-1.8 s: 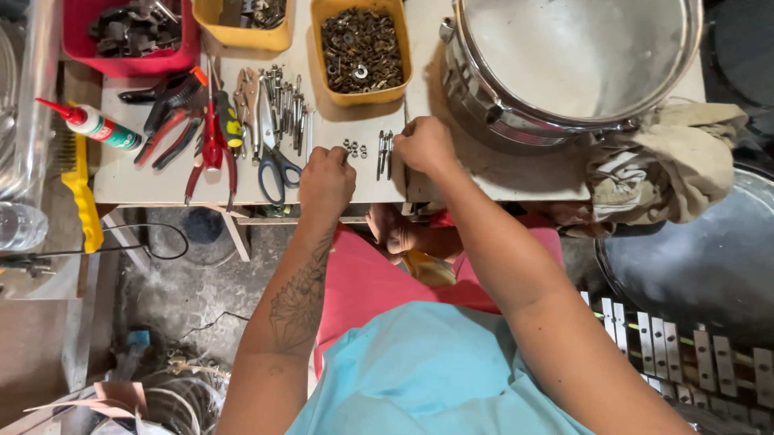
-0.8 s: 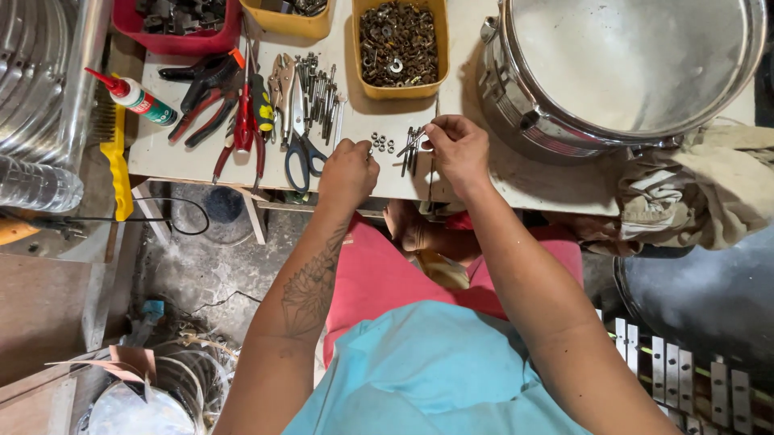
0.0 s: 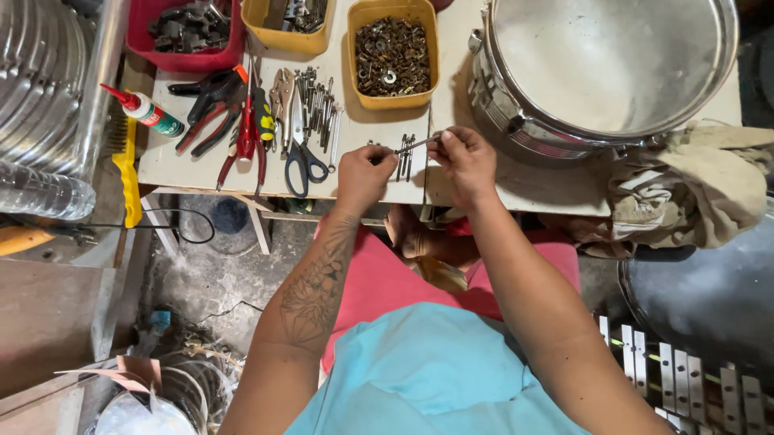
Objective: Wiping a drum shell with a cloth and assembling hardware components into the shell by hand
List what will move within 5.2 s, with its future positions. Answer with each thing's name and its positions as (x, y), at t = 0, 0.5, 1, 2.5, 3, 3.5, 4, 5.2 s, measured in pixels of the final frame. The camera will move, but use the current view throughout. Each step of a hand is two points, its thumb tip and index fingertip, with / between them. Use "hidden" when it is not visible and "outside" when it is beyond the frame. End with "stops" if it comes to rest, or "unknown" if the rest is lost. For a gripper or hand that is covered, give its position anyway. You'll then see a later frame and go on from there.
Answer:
steel tension rod: (414, 145) (459, 152) (467, 157) (538, 119) (530, 118) (531, 120) hidden hidden
left hand: (394, 157)/(391, 151) (444, 160)/(444, 145) (455, 160)/(453, 149) (526, 117)/(530, 111) (518, 113)/(525, 107) (513, 120)/(521, 114) (529, 133)/(518, 120) (524, 130)/(518, 126)
right hand: (446, 134)/(446, 132) (480, 149)/(476, 152) (485, 155)/(481, 158) (558, 87)/(557, 85) (545, 101)/(546, 98) (551, 104)/(548, 104) (542, 103)/(553, 102) (535, 109)/(532, 97)

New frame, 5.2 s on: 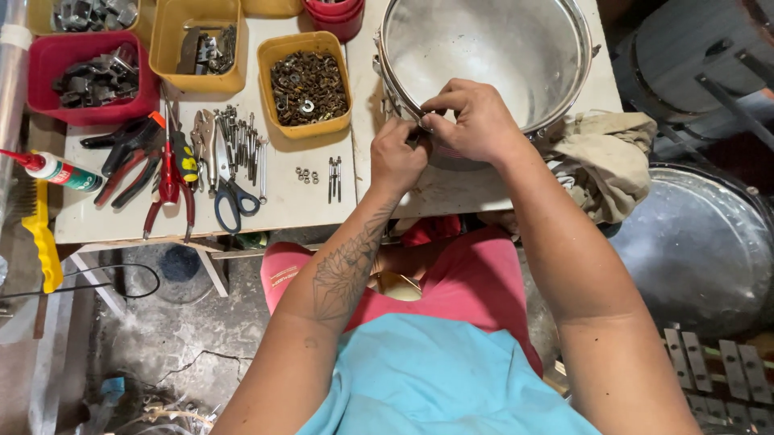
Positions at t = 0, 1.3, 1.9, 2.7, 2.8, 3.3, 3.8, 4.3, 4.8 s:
left hand: (427, 137)/(422, 134) (415, 149)/(421, 134) (420, 138)/(417, 134) (428, 140)/(422, 133) (428, 135)/(422, 131) (423, 140)/(421, 129) (417, 142)/(419, 131) (418, 146)/(420, 134) (424, 140)/(422, 135)
right hand: (425, 116)/(422, 107) (420, 119)/(426, 114) (419, 120)/(436, 115) (422, 123)/(428, 103) (423, 119)/(421, 110) (420, 118)/(431, 113) (422, 119)/(421, 113) stops

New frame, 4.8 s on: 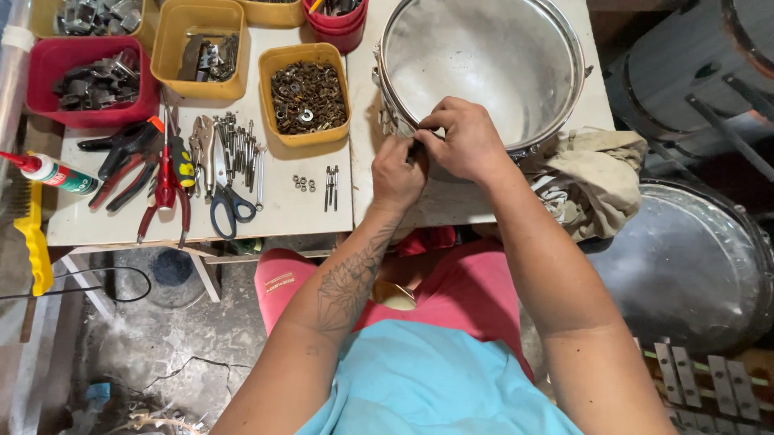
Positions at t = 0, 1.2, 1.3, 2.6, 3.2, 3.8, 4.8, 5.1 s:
right hand: (417, 133)/(421, 128) (422, 127)/(427, 121) (432, 120)/(431, 113) (422, 133)/(423, 128) (423, 134)/(423, 130) (430, 124)/(427, 118) (447, 119)/(446, 111) (472, 186)/(471, 181)

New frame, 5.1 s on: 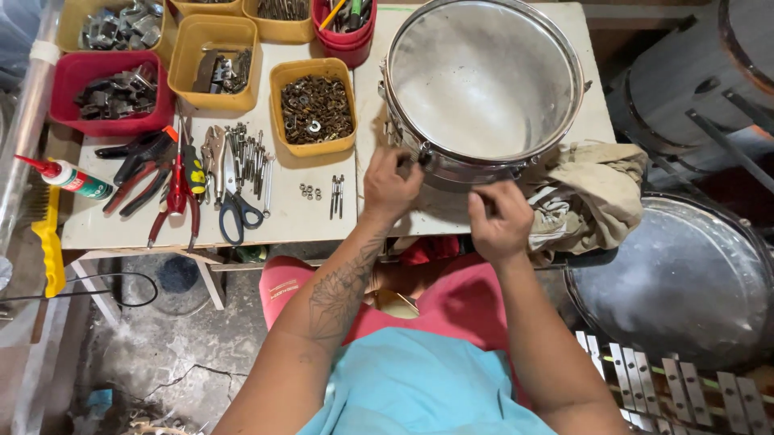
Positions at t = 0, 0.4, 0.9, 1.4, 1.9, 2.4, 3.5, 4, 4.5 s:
chrome drum shell: (483, 91) (481, 94) (475, 92) (467, 92) stops
beige cloth: (587, 196) (587, 196) (592, 194) (585, 204) (635, 253) (645, 274) hidden (580, 180) (586, 187)
left hand: (418, 167)/(412, 157) (396, 160)/(386, 123) (422, 202)/(421, 173) (467, 247)/(463, 236) (645, 258)/(616, 247) (659, 281)/(629, 273) (519, 261)/(521, 238) (303, 230)/(306, 222) (292, 193)/(296, 181)
right hand: (471, 194)/(470, 189) (481, 218)/(486, 211) (524, 177)/(531, 170) (602, 213)/(609, 201) (626, 282)/(646, 274) (634, 267)/(646, 249) unknown

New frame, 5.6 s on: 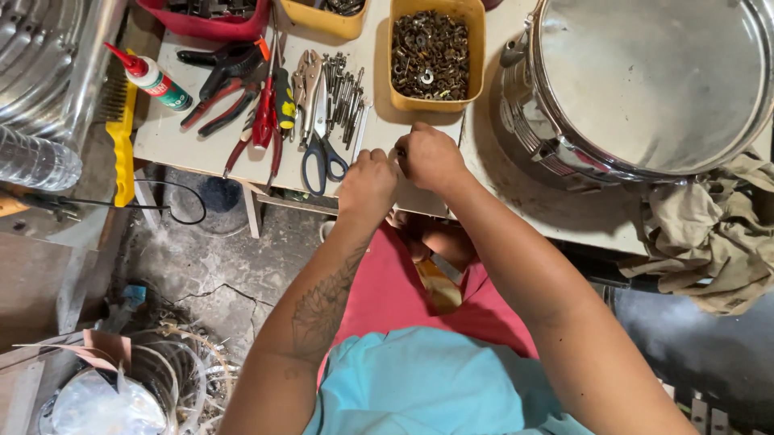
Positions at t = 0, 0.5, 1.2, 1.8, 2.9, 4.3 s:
steel tension rod: (437, 168) (437, 168) (437, 168) hidden (459, 165) (476, 190)
left hand: (386, 169)/(380, 166) (412, 179)/(409, 167) (471, 215)/(464, 204) (456, 146)/(450, 151) (448, 148)/(449, 141) (480, 216)/(480, 211)
right hand: (402, 160)/(403, 155) (423, 170)/(422, 173) (479, 218)/(475, 213) (530, 233)/(527, 222) (485, 184)/(485, 172) (495, 188)/(501, 179)

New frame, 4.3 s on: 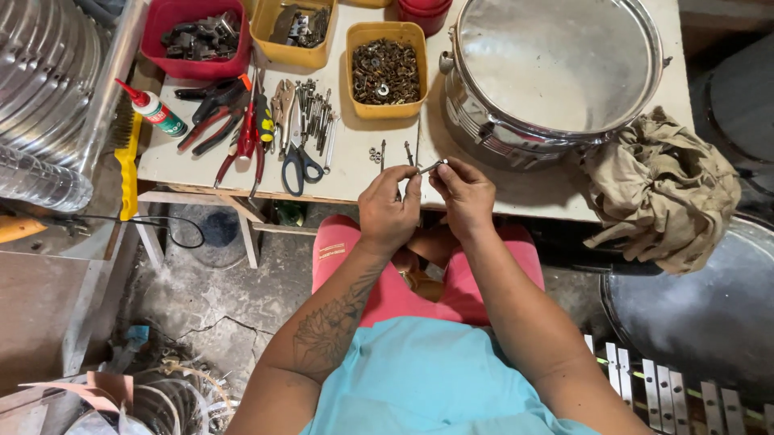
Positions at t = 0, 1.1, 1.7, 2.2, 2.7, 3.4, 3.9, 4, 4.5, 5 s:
steel tension rod: (427, 169) (467, 122) (483, 118) hidden hidden (415, 135) (417, 133) (409, 134) (408, 139) (405, 161)
left hand: (417, 173)/(415, 169) (451, 122)/(450, 117) (473, 115)/(474, 111) (509, 80)/(501, 82) (516, 79)/(505, 91) (405, 124)/(398, 127) (402, 131)/(398, 129) (395, 134)/(391, 132) (383, 133)/(383, 136) (386, 158)/(384, 162)
right hand: (443, 166)/(448, 159) (493, 129)/(486, 125) (490, 124)/(483, 125) (498, 165)/(496, 165) (616, 167)/(618, 165) (462, 167)/(474, 179) (433, 147)/(443, 155) (432, 145)/(438, 151) (431, 139)/(431, 146) (412, 159)/(417, 153)

